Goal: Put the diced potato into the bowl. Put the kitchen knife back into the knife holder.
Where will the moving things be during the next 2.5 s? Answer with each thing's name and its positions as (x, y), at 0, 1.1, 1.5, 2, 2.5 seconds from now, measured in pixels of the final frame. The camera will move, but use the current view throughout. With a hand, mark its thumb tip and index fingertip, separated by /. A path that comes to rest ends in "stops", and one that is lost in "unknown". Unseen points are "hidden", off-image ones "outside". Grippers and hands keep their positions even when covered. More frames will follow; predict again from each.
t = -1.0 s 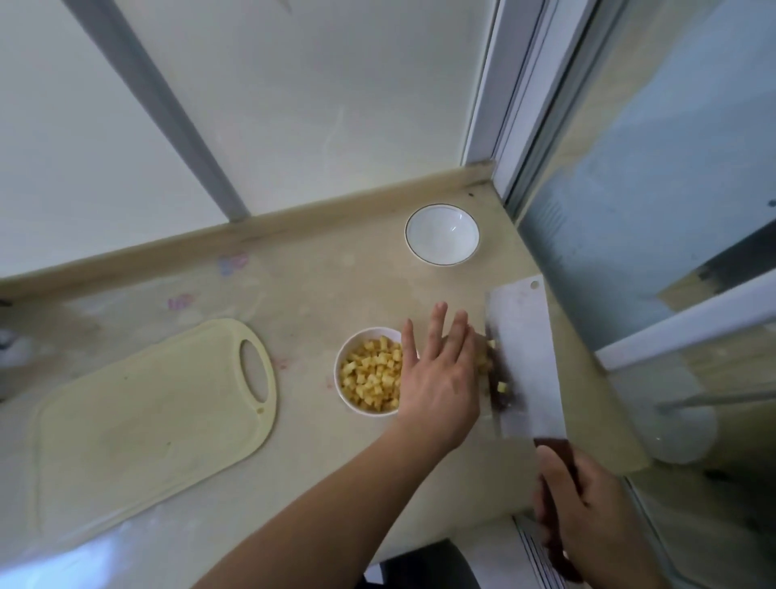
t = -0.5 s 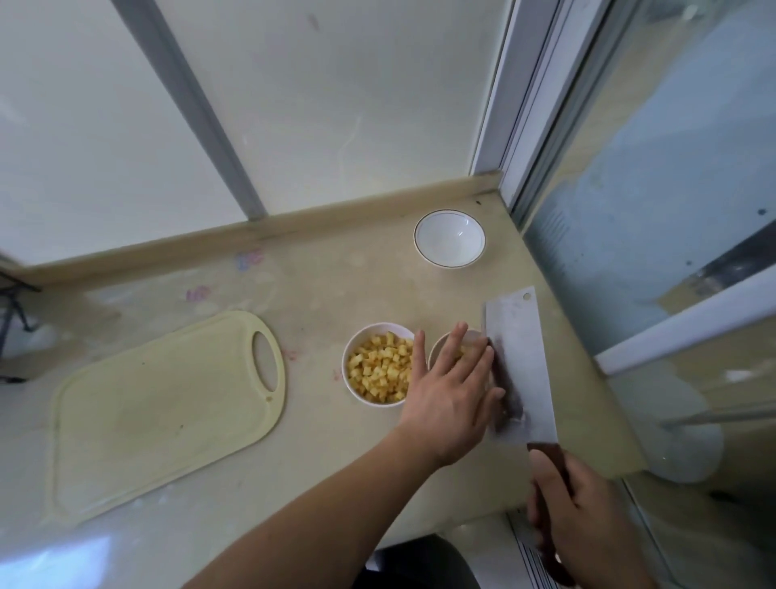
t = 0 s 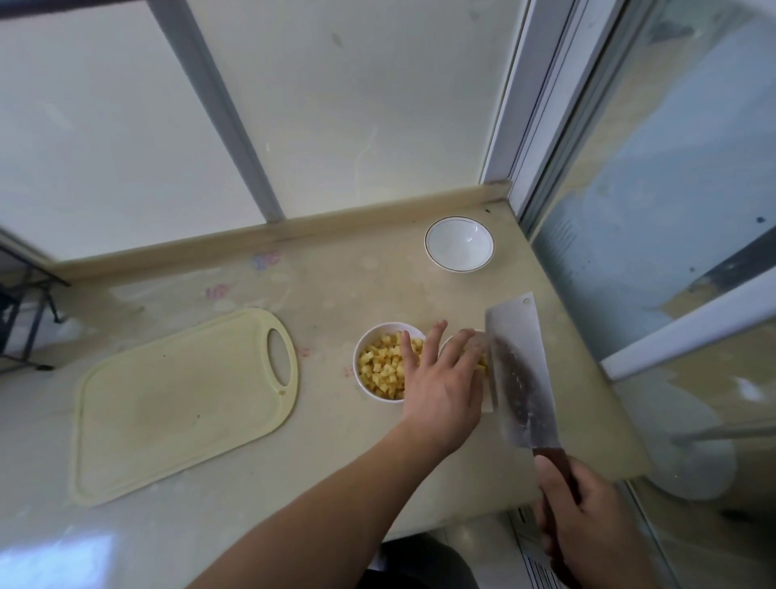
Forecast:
cleaver with brown wooden handle: (526, 391) outside hidden hidden outside
left hand: (473, 369)/(478, 345) outside unknown

